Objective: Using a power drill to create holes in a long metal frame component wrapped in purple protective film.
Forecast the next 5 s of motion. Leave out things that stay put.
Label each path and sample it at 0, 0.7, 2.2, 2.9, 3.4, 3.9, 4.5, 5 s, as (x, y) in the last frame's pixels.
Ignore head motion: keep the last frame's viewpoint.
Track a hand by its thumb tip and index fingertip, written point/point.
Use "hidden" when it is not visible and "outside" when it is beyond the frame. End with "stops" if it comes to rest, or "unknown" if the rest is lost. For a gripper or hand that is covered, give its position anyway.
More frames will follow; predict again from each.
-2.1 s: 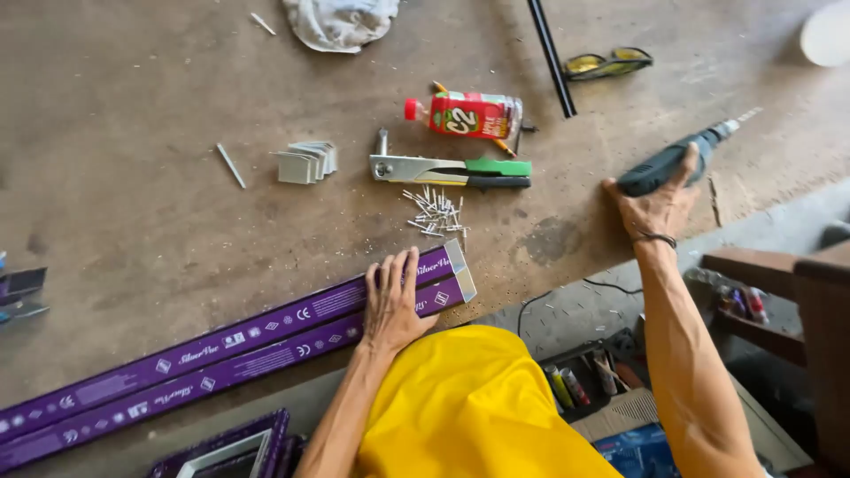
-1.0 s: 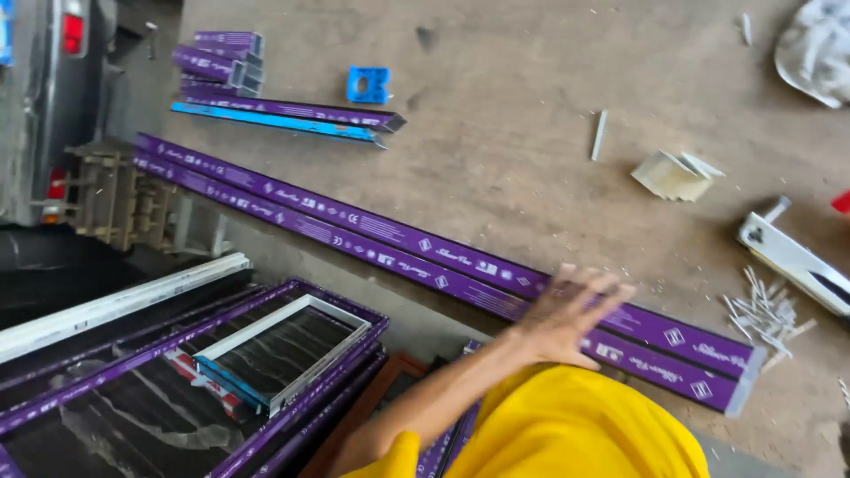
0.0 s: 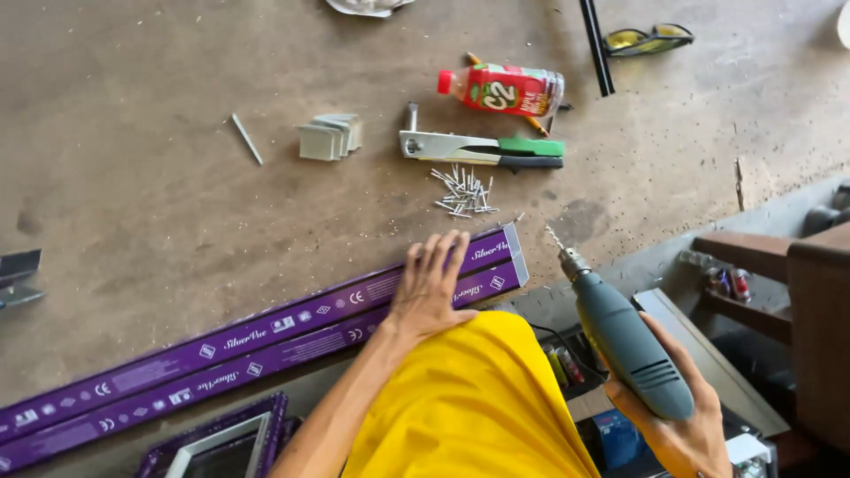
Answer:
teal power drill: (627, 339) (589, 280) (561, 316) (559, 302) (547, 300) (551, 299) stops
left hand: (482, 321)/(464, 236) (493, 298)/(485, 227) (502, 247)/(483, 227) (508, 298)/(482, 226) stops
right hand: (609, 386)/(643, 317) (579, 321)/(603, 260) (555, 368)/(576, 289) (540, 344)/(565, 265) (543, 338)/(551, 256) (541, 343)/(551, 257) (550, 346)/(543, 261) (562, 350)/(533, 272)

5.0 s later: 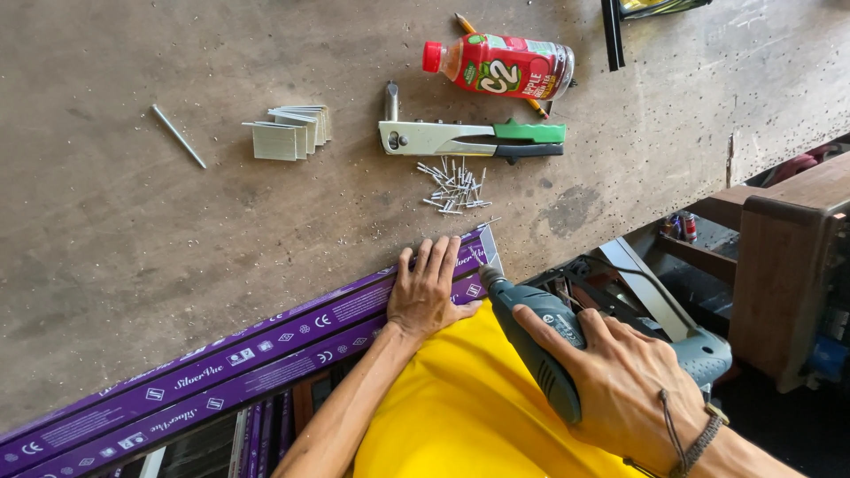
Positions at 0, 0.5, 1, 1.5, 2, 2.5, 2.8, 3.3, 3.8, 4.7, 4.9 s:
teal power drill: (545, 339) (545, 340) (544, 341) (536, 336) (594, 375) (564, 361) (561, 360) (558, 359) (556, 358) stops
left hand: (484, 306)/(456, 237) (484, 306)/(456, 237) (480, 306)/(455, 238) (483, 306)/(454, 238) (484, 253)/(455, 241) (488, 279)/(458, 237) (484, 274)/(457, 236) stops
right hand: (554, 389)/(518, 304) (563, 379)/(511, 318) (562, 381)/(512, 322) (553, 366)/(507, 317) (597, 428)/(592, 328) (566, 411)/(567, 322) (562, 406)/(560, 321) (562, 409)/(558, 318) (561, 408)/(558, 317) (564, 401)/(551, 308) (566, 416)/(551, 314)

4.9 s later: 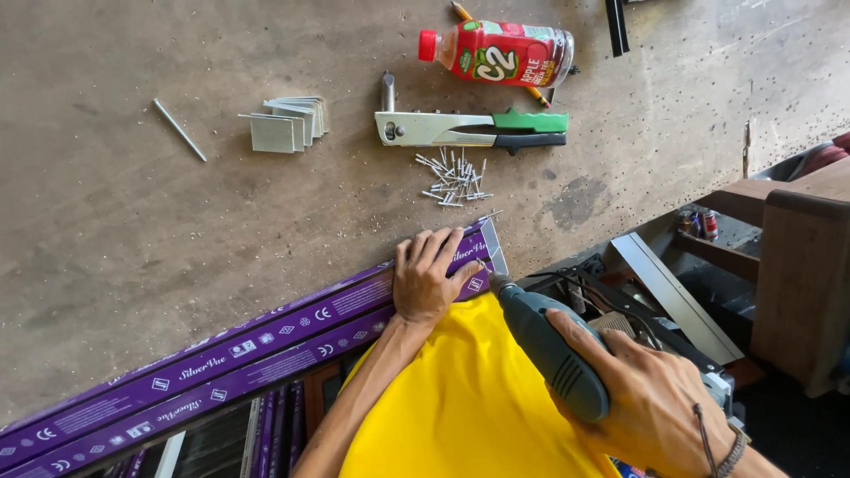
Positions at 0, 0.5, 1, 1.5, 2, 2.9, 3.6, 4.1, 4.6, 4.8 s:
teal power drill: (552, 347) (549, 347) (542, 341) (543, 339) (546, 341) (609, 372) (564, 371) (559, 367) stops
left hand: (483, 267)/(458, 230) (483, 266)/(458, 229) (482, 268)/(459, 229) (471, 262)/(460, 229) (465, 257)/(460, 228) (483, 264)/(462, 232) (497, 284)/(464, 229) stops
right hand: (567, 409)/(551, 304) (565, 412)/(552, 304) (558, 392)/(534, 296) (557, 401)/(532, 298) (558, 388)/(520, 308) (607, 469)/(590, 325) (571, 428)/(570, 334) (566, 419)/(563, 329) (563, 421)/(560, 330) (560, 412)/(557, 319)

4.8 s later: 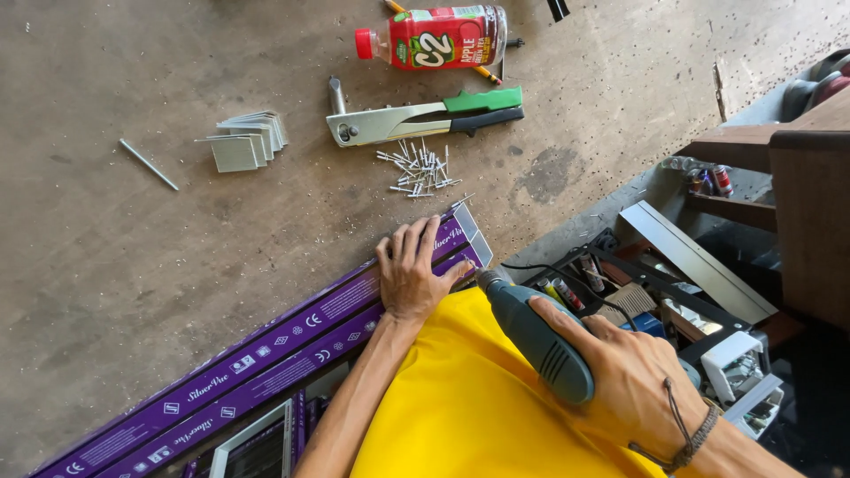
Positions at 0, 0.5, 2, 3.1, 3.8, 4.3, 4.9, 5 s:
teal power drill: (538, 335) (535, 338) (534, 332) (588, 356) (552, 350) stops
left hand: (473, 266)/(436, 218) (472, 261)/(435, 219) (475, 264)/(437, 218) (461, 247)/(437, 218) (482, 280)/(442, 217) stops
right hand: (546, 384)/(534, 291) (558, 388)/(534, 297) (554, 398)/(515, 295) (577, 464)/(577, 306) (555, 408)/(551, 314) stops

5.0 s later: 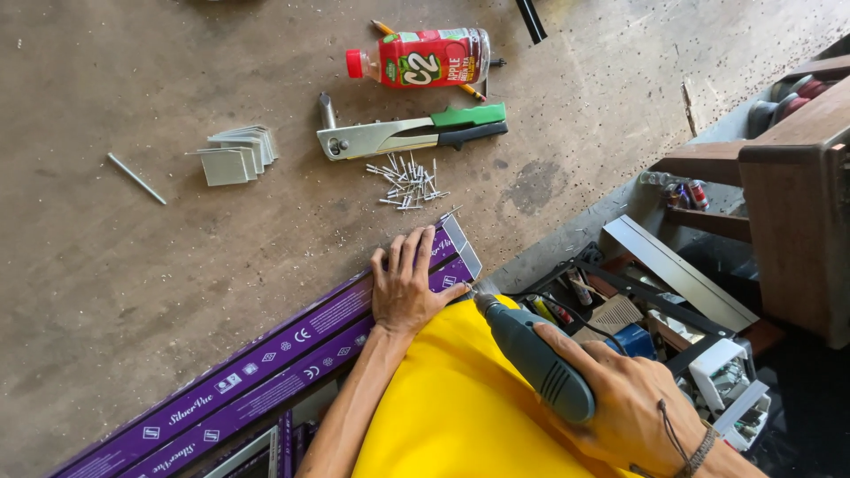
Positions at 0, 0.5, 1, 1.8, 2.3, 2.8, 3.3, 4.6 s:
teal power drill: (538, 356) (529, 348) (530, 353) (531, 350) (532, 352) (534, 351) (535, 352) (564, 299)
left hand: (470, 288)/(431, 229) (472, 290)/(431, 229) (471, 288)/(431, 230) (470, 286)/(432, 229) (472, 287)/(432, 230) (474, 286)/(431, 229) (474, 289)/(431, 229) (475, 265)/(430, 218)
right hand: (544, 408)/(535, 319) (524, 401)/(522, 313) (552, 411)/(516, 316) (559, 389)/(511, 318) (565, 391)/(507, 328) (553, 394)/(510, 327) (555, 377)/(507, 336) (566, 346)/(565, 267)

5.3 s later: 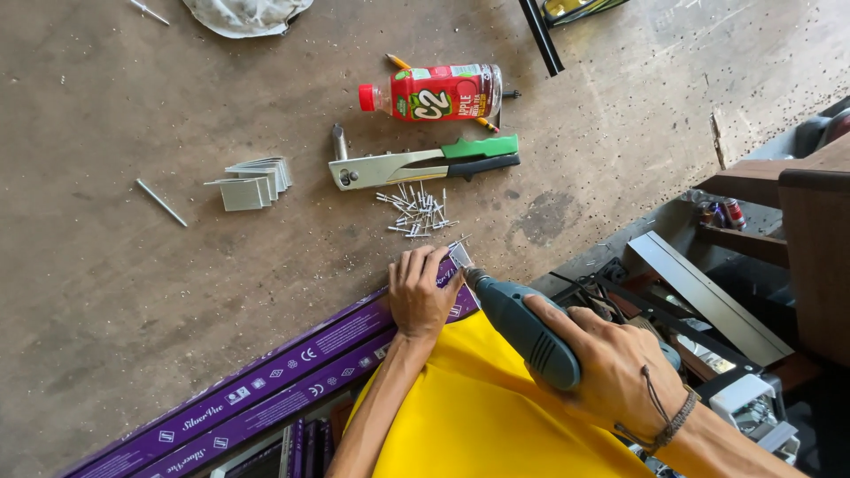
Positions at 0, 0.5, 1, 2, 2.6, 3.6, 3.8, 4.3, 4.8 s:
teal power drill: (526, 328) (525, 327) (526, 329) (514, 321) (514, 322) (513, 316) (527, 325) (532, 338) (528, 338)
left hand: (471, 270)/(444, 248) (471, 268)/(444, 246) (470, 267)/(443, 248) (447, 276)/(435, 254) (447, 274)/(436, 253) (451, 277)/(438, 255) (450, 278)/(437, 255) (479, 293)/(441, 251) (478, 279)/(444, 249)
right hand: (533, 381)/(529, 293) (532, 380)/(529, 293) (530, 385)/(527, 292) (525, 372)/(495, 283) (537, 366)/(492, 287) (525, 353)/(483, 295) (541, 377)/(506, 298) (554, 393)/(533, 298) (540, 397)/(527, 302)

